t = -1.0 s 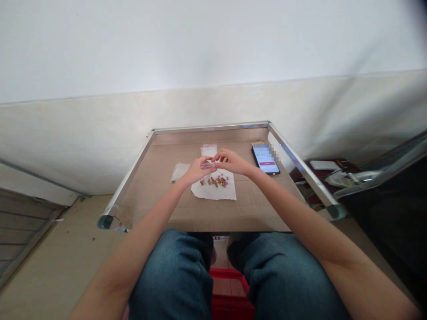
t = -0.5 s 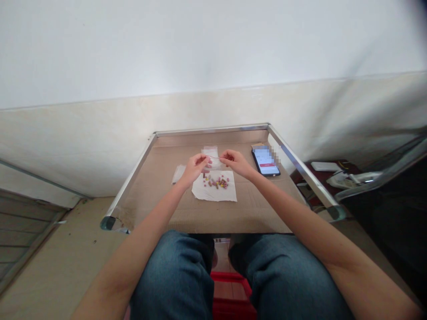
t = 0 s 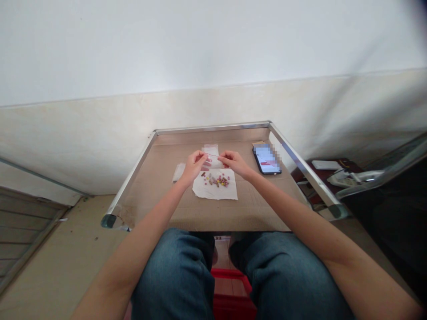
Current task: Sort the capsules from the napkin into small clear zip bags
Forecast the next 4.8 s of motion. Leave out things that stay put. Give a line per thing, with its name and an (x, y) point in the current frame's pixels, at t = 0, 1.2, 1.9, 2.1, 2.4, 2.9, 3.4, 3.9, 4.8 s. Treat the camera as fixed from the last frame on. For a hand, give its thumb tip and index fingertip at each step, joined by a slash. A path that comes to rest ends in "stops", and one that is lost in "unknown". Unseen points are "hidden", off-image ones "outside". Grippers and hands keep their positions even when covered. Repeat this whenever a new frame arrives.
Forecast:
small clear zip bag: (210, 164) (210, 165) (209, 167) (209, 168) (200, 167) (188, 173) (178, 171) stops
left hand: (208, 155)/(208, 158) (210, 156)/(210, 158) (211, 157)/(211, 159) (212, 159)/(212, 161) (200, 156)/(200, 160) (187, 164)/(185, 164) (201, 162)/(198, 162) (201, 159)/(202, 159) (211, 164)/(206, 153)
right hand: (218, 158)/(222, 162) (216, 157)/(218, 164) (214, 159)/(218, 167) (214, 161)/(218, 168) (218, 164)/(219, 169) (223, 172)/(221, 173) (226, 170)/(224, 170) (227, 168)/(224, 166) (216, 166)/(218, 169)

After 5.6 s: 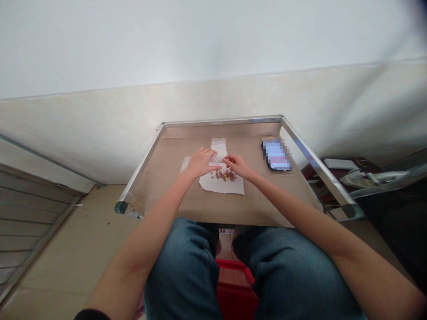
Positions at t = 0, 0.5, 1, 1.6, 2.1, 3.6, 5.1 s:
small clear zip bag: (216, 162) (208, 162) (205, 165) (207, 165) (203, 164) (209, 163) (211, 161)
left hand: (222, 168)/(217, 155) (213, 168)/(211, 156) (210, 171)/(208, 158) (215, 171)/(213, 157) (214, 162)/(209, 151) (220, 169)/(218, 155) (219, 164)/(214, 153)
right hand: (223, 161)/(223, 163) (218, 174)/(217, 173) (213, 174)/(213, 173) (213, 160)/(213, 161) (215, 178)/(214, 177) (216, 159)/(216, 160) (220, 157)/(221, 159)

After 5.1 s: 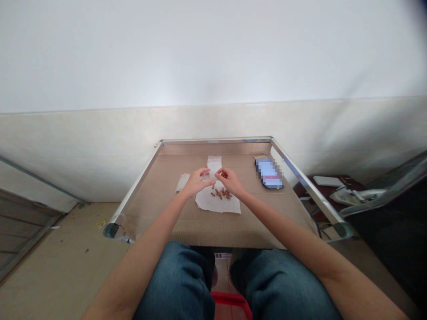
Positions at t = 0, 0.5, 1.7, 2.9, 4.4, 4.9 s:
left hand: (215, 182)/(211, 171) (214, 179)/(209, 169) (217, 178)/(211, 169) (208, 169)/(209, 171) (211, 167)/(211, 168) (214, 170)/(214, 171)
right hand: (216, 175)/(217, 176) (215, 175)/(214, 175) (217, 168)/(218, 171) (222, 172)/(219, 167) (220, 169)/(218, 172) (217, 171)/(215, 175)

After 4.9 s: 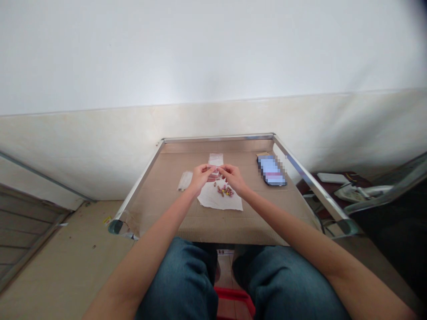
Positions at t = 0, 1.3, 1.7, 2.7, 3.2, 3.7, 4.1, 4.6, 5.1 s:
small clear zip bag: (214, 176) (216, 176) (216, 176) (215, 176) (215, 176) (216, 177) (216, 176) (213, 167) (193, 180)
left hand: (216, 168)/(216, 169) (215, 166)/(215, 169) (214, 166)/(215, 169) (214, 166)/(214, 168) (215, 167)/(215, 169) (217, 169)/(217, 171) (215, 167)/(218, 169) (204, 165)/(205, 170) (187, 172)/(188, 174)

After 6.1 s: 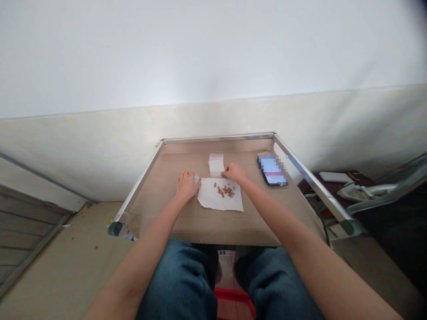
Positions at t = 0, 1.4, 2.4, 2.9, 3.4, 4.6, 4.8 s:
left hand: (200, 182)/(194, 174) (227, 199)/(225, 182) (219, 180)/(213, 173) (216, 179)/(212, 173) (217, 179)/(213, 172) (213, 169)/(214, 166) (218, 172)/(218, 168)
right hand: (223, 173)/(226, 174) (231, 180)/(233, 179) (236, 181)/(234, 182) (235, 177)/(234, 176) (226, 173)/(226, 173) (219, 161)/(219, 169) (219, 165)/(220, 170)

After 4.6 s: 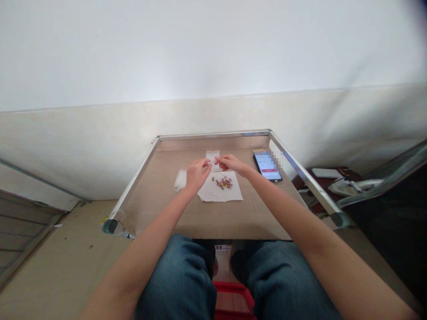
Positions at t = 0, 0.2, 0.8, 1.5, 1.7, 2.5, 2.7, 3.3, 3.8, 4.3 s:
small clear zip bag: (213, 165) (212, 168) (214, 175) (213, 174) (213, 175) (213, 176) (213, 176) (211, 176) (211, 175) (207, 172)
left hand: (210, 165)/(211, 162) (215, 169)/(215, 165) (223, 185)/(217, 166) (221, 181)/(213, 169) (221, 182)/(214, 170) (221, 182)/(215, 172) (221, 182)/(215, 172) (221, 181)/(214, 172) (220, 180)/(213, 171) (214, 168)/(210, 165)
right hand: (216, 158)/(216, 165) (215, 162)/(216, 167) (218, 175)/(221, 178) (228, 188)/(226, 185) (227, 189)/(227, 186) (228, 186)/(228, 183) (226, 185)/(228, 182) (218, 173)/(218, 175) (221, 186)/(224, 183) (220, 186)/(224, 183)

